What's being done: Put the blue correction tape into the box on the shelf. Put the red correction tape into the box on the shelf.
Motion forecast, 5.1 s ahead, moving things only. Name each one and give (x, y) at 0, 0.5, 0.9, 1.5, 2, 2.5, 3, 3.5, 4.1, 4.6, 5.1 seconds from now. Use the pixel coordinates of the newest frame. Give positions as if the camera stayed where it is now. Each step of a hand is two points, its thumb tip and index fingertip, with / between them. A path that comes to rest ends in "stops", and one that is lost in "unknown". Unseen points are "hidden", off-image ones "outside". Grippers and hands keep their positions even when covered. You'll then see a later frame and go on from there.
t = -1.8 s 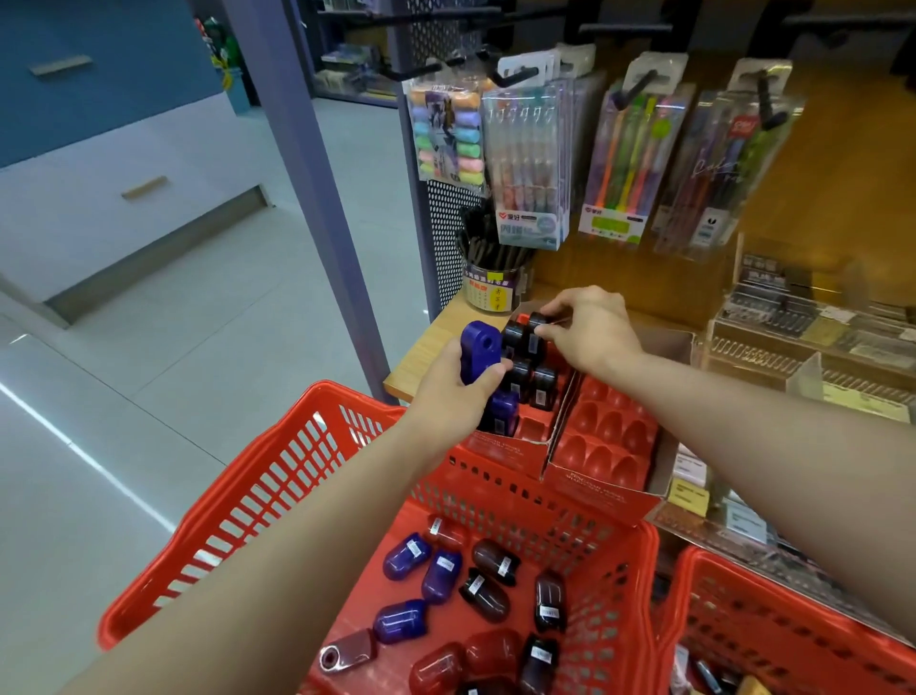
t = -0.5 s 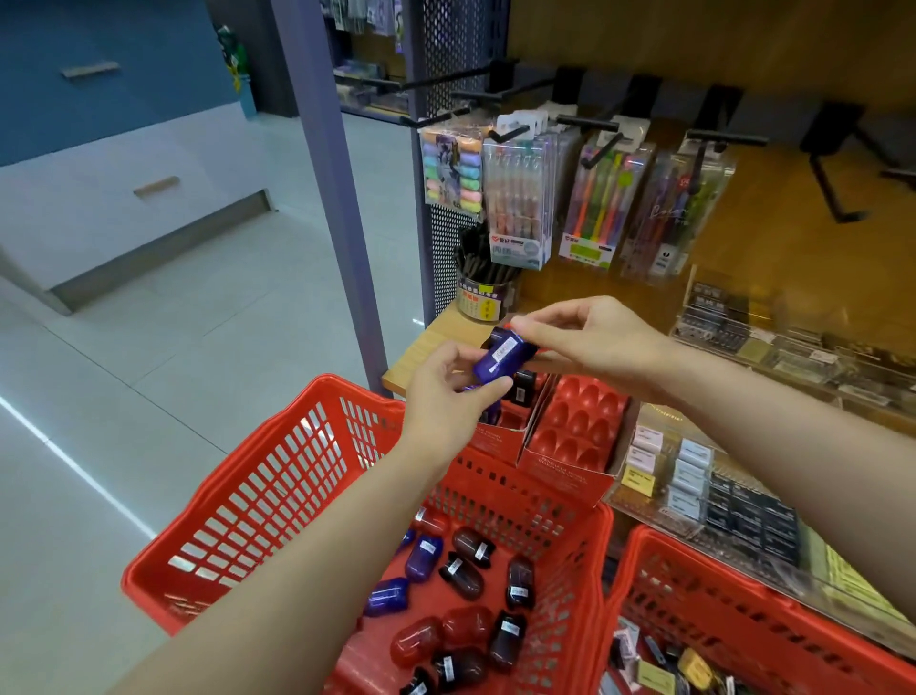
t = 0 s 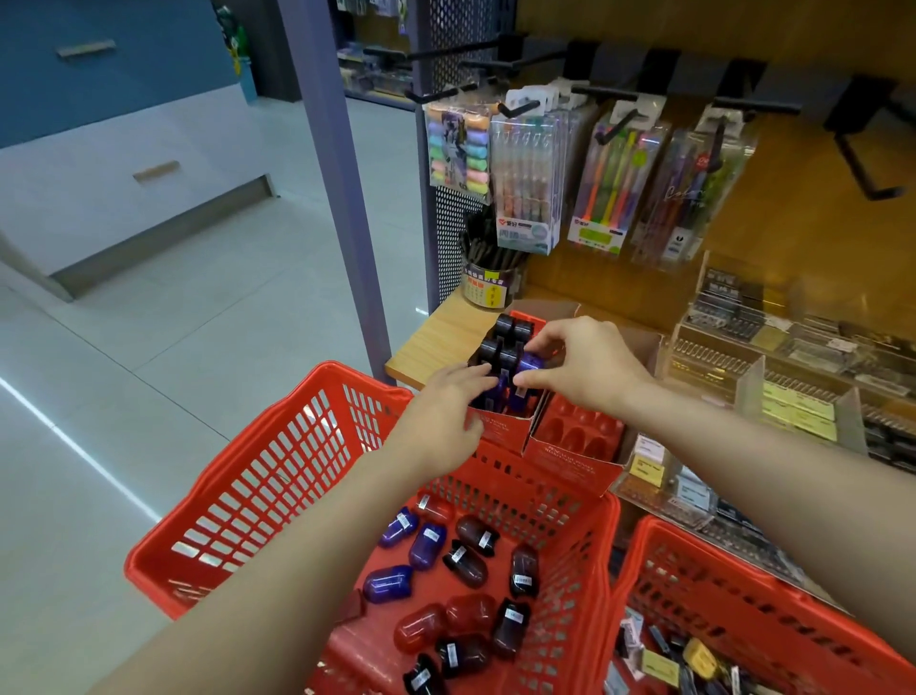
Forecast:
blue flat correction tape: (528, 373) (514, 393) stops
red flat correction tape: (351, 608) (351, 608) (351, 608) (351, 608) (351, 608) (351, 608) (342, 611) (348, 606) (394, 532) (431, 472) (525, 379)
left hand: (472, 412)/(495, 368) (465, 419)/(494, 371) (452, 438)/(475, 416) (396, 615)/(402, 625) (386, 600)/(403, 587) (350, 598)/(372, 582) (333, 622)/(340, 598) (344, 637)/(352, 600) (391, 508)/(394, 549) (433, 458)/(441, 452) (529, 353)/(534, 347)
right hand: (511, 377)/(525, 352) (509, 381)/(512, 373) (495, 415)/(480, 402) (491, 620)/(488, 593) (468, 602)/(472, 564) (424, 616)/(412, 577) (482, 590)/(476, 534) (459, 564)/(451, 525) (403, 547)/(407, 528) (425, 482)/(434, 454) (533, 383)/(516, 337)

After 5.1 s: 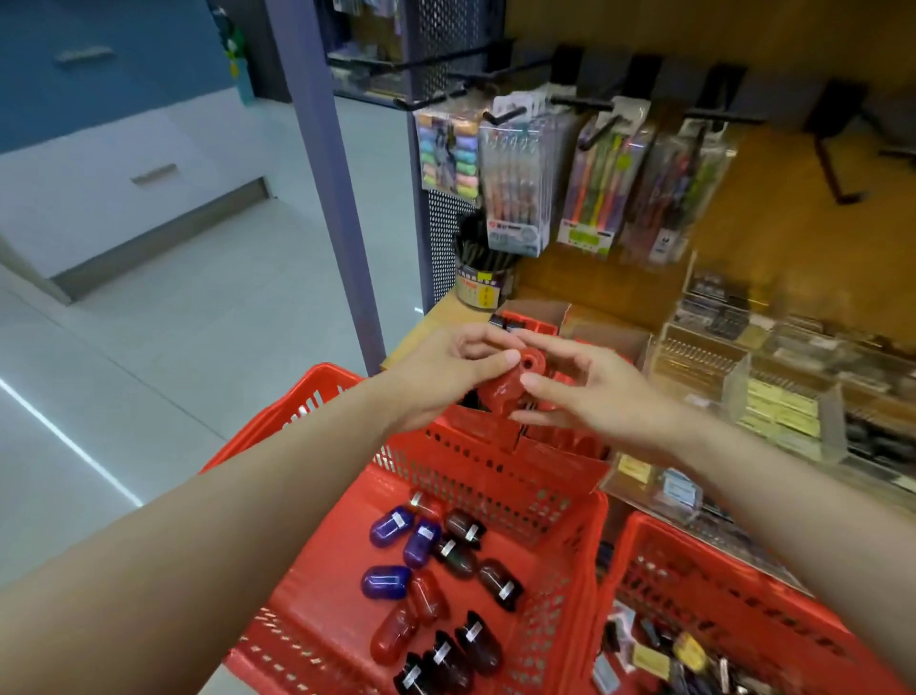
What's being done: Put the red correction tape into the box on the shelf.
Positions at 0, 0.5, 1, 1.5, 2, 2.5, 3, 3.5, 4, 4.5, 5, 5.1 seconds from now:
red flat correction tape: (511, 380) (532, 299) (517, 301) (509, 309) stops
black correction tape: (499, 583) (499, 583) (499, 583) (499, 583) (499, 583) (466, 584) (435, 585) (384, 573) (378, 565) (349, 542) (372, 487) (385, 462)
black correction tape: (479, 643) (479, 643) (479, 643) (479, 643) (479, 643) (479, 643) (479, 643) (465, 636) (404, 547) (376, 542) (403, 499) (419, 483)
black correction tape: (449, 662) (449, 662) (449, 662) (449, 662) (449, 662) (449, 662) (449, 662) (449, 662) (449, 662) (439, 654) (447, 553) (471, 530)
left hand: (517, 354)/(522, 348) (503, 386)/(506, 343) (502, 388)/(505, 348) (502, 387)/(506, 346) (406, 502)/(421, 487) (382, 578)/(388, 571) (424, 576)/(422, 555) (384, 583)/(388, 577) (395, 552)/(405, 544) (381, 533)/(370, 529) (411, 492)/(397, 475) (427, 472)/(412, 451)
right hand: (520, 383)/(505, 338) (518, 293)/(539, 271) (511, 304)/(524, 280) (539, 320)/(506, 291) (496, 481)/(471, 468) (501, 564)/(505, 548) (419, 595)/(431, 576) (479, 644)/(489, 605) (401, 558)/(415, 546) (450, 673)/(459, 613) (432, 571)/(453, 539) (451, 539)/(479, 509)

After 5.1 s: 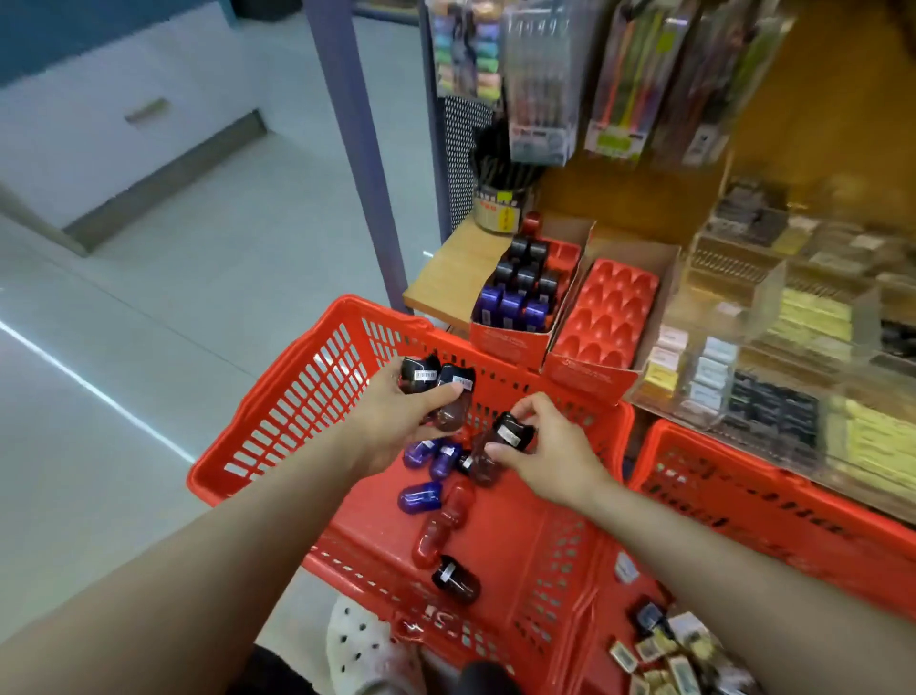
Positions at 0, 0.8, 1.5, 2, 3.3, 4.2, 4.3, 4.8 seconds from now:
black correction tape: (419, 378) (533, 363) (534, 352) (566, 319) (609, 329) (620, 353) stops
black correction tape: (454, 396) (560, 379) (562, 363) (603, 312) hidden (596, 342) stops
black correction tape: (504, 438) (583, 325) (573, 332) stops
left hand: (459, 387)/(442, 370) (566, 388)/(558, 354) (573, 369)/(560, 344) (607, 328)/(588, 308) (633, 339)/(622, 313) (568, 381)/(598, 329) (571, 385)/(599, 332) (425, 481)/(436, 480)
right hand: (485, 449)/(510, 420) (573, 338)/(578, 307) (578, 301)/(584, 293) (589, 305)/(602, 309) (599, 328)/(605, 308) (638, 343)/(611, 338) (647, 344)/(611, 337) (496, 504)/(487, 495)

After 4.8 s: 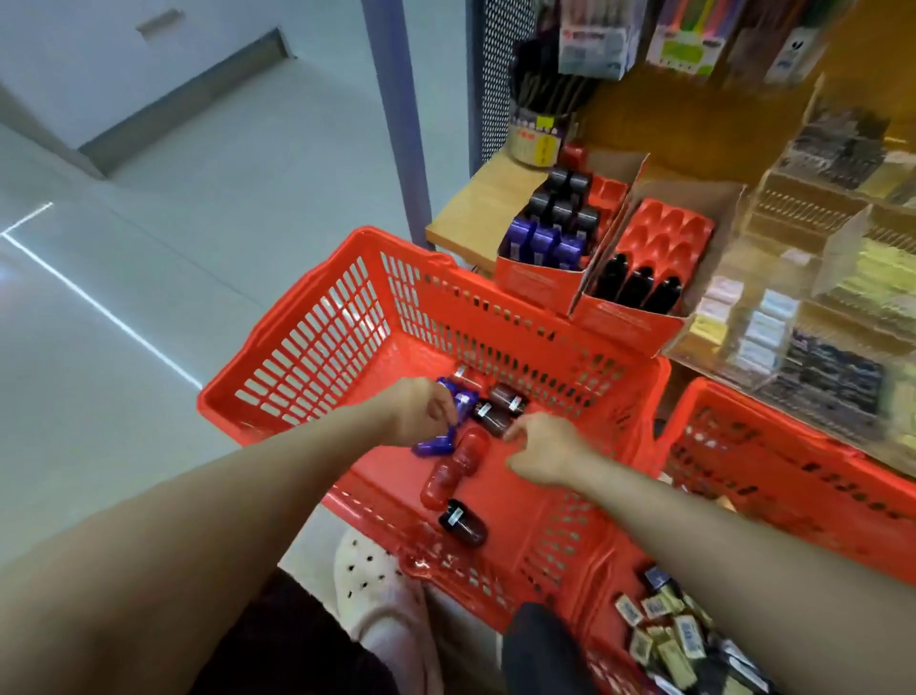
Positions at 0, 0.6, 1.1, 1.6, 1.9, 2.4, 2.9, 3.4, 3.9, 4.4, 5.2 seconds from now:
black correction tape: (462, 523) (465, 502) (425, 401) (427, 398) (431, 384) (406, 384) (433, 330) (533, 259) (607, 264) (595, 273) (619, 211)
black correction tape: (492, 418) (492, 418) (488, 413) (487, 418) (455, 379) (432, 390) (459, 351) (569, 291) (621, 285) (610, 295) (678, 200)
black correction tape: (507, 398) (507, 398) (507, 398) (507, 398) (504, 401) (500, 404) (507, 386) (650, 293) (670, 223) (628, 255) (629, 249)
left hand: (439, 424)/(450, 425) (433, 444)/(434, 440) (431, 397)/(434, 397) (434, 399)/(432, 393) (460, 374)/(463, 378) (441, 379)/(433, 378) (478, 362)/(473, 342) (610, 286)/(578, 256) (643, 299)/(639, 265) (630, 312)/(631, 268) (664, 228)/(650, 218)
right hand: (511, 454)/(502, 444) (457, 501)/(473, 503) (494, 410)/(498, 393) (481, 431)/(490, 405) (451, 388)/(459, 381) (494, 407)/(515, 392) (498, 387)/(491, 376) (658, 283)/(661, 271) (646, 227)/(676, 195) (627, 236)/(633, 222) (666, 196)/(680, 189)

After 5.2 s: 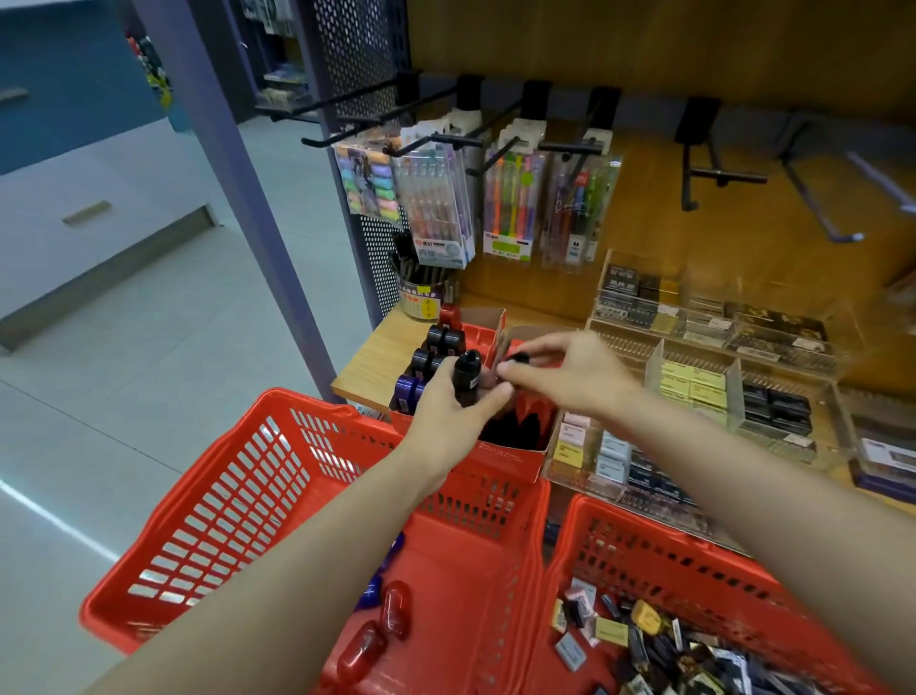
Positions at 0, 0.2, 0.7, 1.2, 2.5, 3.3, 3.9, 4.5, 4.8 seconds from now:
black correction tape: (467, 377) (461, 402) (465, 414) (517, 387) (539, 400) stops
black correction tape: (508, 365) (537, 367) (519, 392) hidden (517, 395) stops
red rounded correction tape: (361, 652) (361, 652) (361, 652) (361, 652) (361, 652) (361, 652) (375, 631) (329, 527) (300, 518)
red rounded correction tape: (396, 609) (396, 609) (396, 609) (396, 609) (396, 609) (396, 609) (415, 615) (347, 522) (322, 511)
left hand: (503, 386)/(493, 378) (489, 397)/(479, 388) (489, 412)/(487, 413) (543, 400)/(521, 376) (500, 454)/(507, 394) (340, 599)/(349, 582) (373, 637)/(360, 604) (354, 509)/(370, 517) (335, 509)/(331, 503)
right hand: (497, 365)/(509, 355) (524, 361)/(545, 341) (507, 386)/(518, 376) (500, 384)/(503, 366) (528, 388)/(535, 373) (425, 567)/(417, 551) (426, 599)/(414, 584) (352, 515)/(347, 524) (396, 522)/(376, 494)

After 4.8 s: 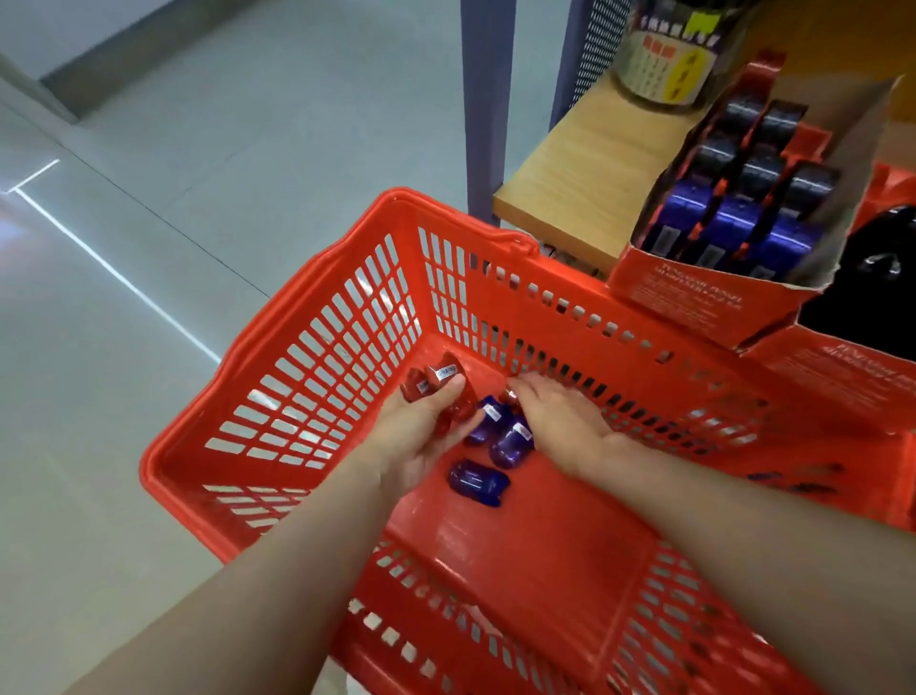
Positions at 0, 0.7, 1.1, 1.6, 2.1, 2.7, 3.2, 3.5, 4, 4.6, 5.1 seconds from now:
red rounded correction tape: (419, 387) (585, 310) outside outside outside outside outside outside outside outside outside
red rounded correction tape: (451, 385) (626, 337) outside outside outside outside outside hidden hidden hidden outside
red rounded correction tape: (510, 397) (648, 451) outside outside outside stops
left hand: (470, 386)/(461, 376) (650, 374)/(663, 333) outside outside outside outside outside outside outside outside (662, 396)/(641, 399)
right hand: (537, 416)/(510, 373) (593, 482)/(622, 421) outside (901, 188)/(914, 129) outside outside outside outside outside outside (762, 395)/(706, 396)

